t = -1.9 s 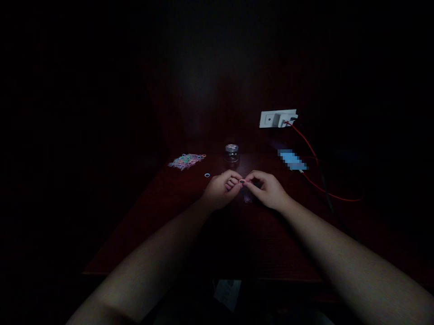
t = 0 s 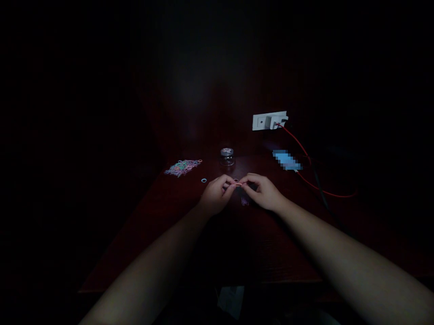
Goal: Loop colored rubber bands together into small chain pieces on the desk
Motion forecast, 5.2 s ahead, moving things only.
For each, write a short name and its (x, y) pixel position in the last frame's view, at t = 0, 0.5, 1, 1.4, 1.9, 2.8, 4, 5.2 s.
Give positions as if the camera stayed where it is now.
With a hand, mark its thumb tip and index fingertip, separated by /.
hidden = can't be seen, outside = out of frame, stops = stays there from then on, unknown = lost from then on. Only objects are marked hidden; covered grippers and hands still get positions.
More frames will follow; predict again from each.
small pink-orange elastic band: (238, 183) (240, 185) (240, 185) (241, 184) (241, 185) (242, 185) (261, 173) (257, 176)
left hand: (236, 185)/(236, 186) (238, 188)/(238, 185) (239, 189)/(242, 183) (240, 190)/(244, 182) (240, 193)/(244, 185) (239, 191)/(244, 185) (235, 188)/(237, 186) (233, 187)/(234, 186)
right hand: (242, 185)/(238, 186) (240, 187)/(240, 188) (240, 186)/(245, 189) (240, 185)/(246, 189) (240, 188)/(244, 191) (239, 187)/(243, 189) (260, 174)/(263, 176) (257, 178)/(261, 180)

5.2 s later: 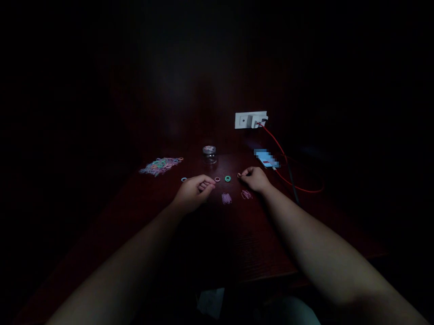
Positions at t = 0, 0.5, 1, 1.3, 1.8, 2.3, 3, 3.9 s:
left hand: (215, 186)/(216, 186) (213, 185)/(213, 183) (205, 181)/(205, 179) (204, 181)/(205, 179) (205, 181)/(205, 179) (205, 181)/(206, 180) (171, 178)/(170, 175) (169, 178)/(166, 175)
right hand: (240, 177)/(244, 179) (244, 176)/(249, 178) (247, 178)/(248, 176) (250, 182)/(251, 180) (245, 181)/(244, 179) (247, 177)/(248, 179) (252, 171)/(249, 171) (250, 172)/(248, 172)

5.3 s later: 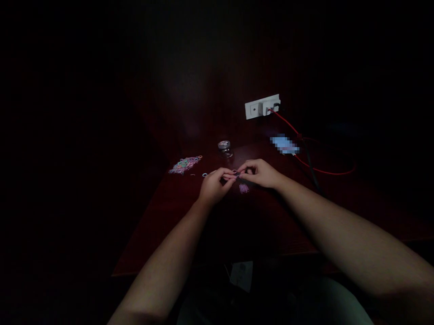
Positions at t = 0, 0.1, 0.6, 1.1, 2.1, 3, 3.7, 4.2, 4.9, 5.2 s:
thin blue-green paper clip: (236, 175) (237, 173) (236, 174) (237, 175) (238, 174) (240, 183) (240, 182) (238, 181) (238, 178) (238, 178)
left hand: (234, 179)/(233, 175) (239, 176)/(237, 172) (235, 177)/(234, 174) (238, 182)/(237, 173) (234, 176)/(236, 176) (238, 185)/(243, 184) (238, 182)/(241, 184) (237, 183)/(238, 186) (237, 181)/(237, 181) (235, 180)/(235, 181)
right hand: (239, 176)/(238, 174) (239, 173)/(236, 173) (239, 176)/(239, 176) (238, 175)/(238, 176) (242, 171)/(241, 176) (273, 146)/(267, 147) (248, 175)/(243, 174) (239, 180)/(239, 181) (240, 179)/(240, 180) (240, 177)/(242, 178)

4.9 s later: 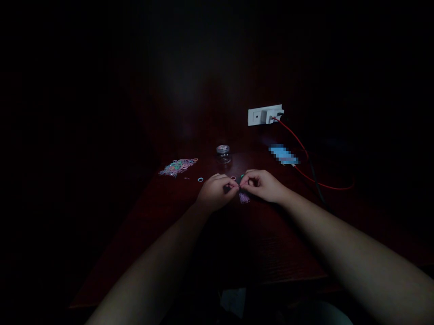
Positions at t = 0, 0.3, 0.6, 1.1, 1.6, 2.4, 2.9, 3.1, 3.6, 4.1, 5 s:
thin blue-green paper clip: (239, 186) (239, 185) (243, 178) (240, 185) stops
right hand: (241, 187)/(241, 188) (242, 185)/(243, 186) (245, 180)/(248, 180) (241, 186)/(243, 187) (240, 189)/(242, 189) (240, 189)/(241, 190) (241, 188)/(241, 187) stops

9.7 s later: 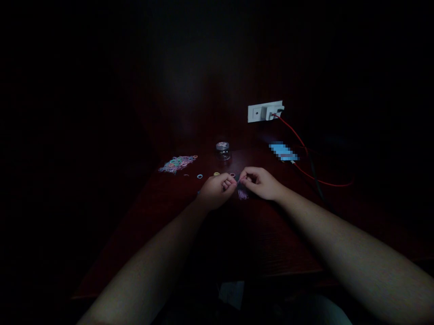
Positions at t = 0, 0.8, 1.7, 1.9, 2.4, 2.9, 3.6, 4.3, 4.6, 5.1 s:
thin pink paper clip: (186, 175) (186, 175) (186, 175) (186, 175) (186, 175) (185, 176) (223, 172) (237, 182) stops
left hand: (235, 186)/(236, 187) (235, 187)/(235, 190) (235, 187)/(236, 189) (235, 187)/(236, 189) (235, 186)/(236, 188) (184, 177)/(181, 175) (219, 172)/(220, 173) (232, 180)/(234, 181) stops

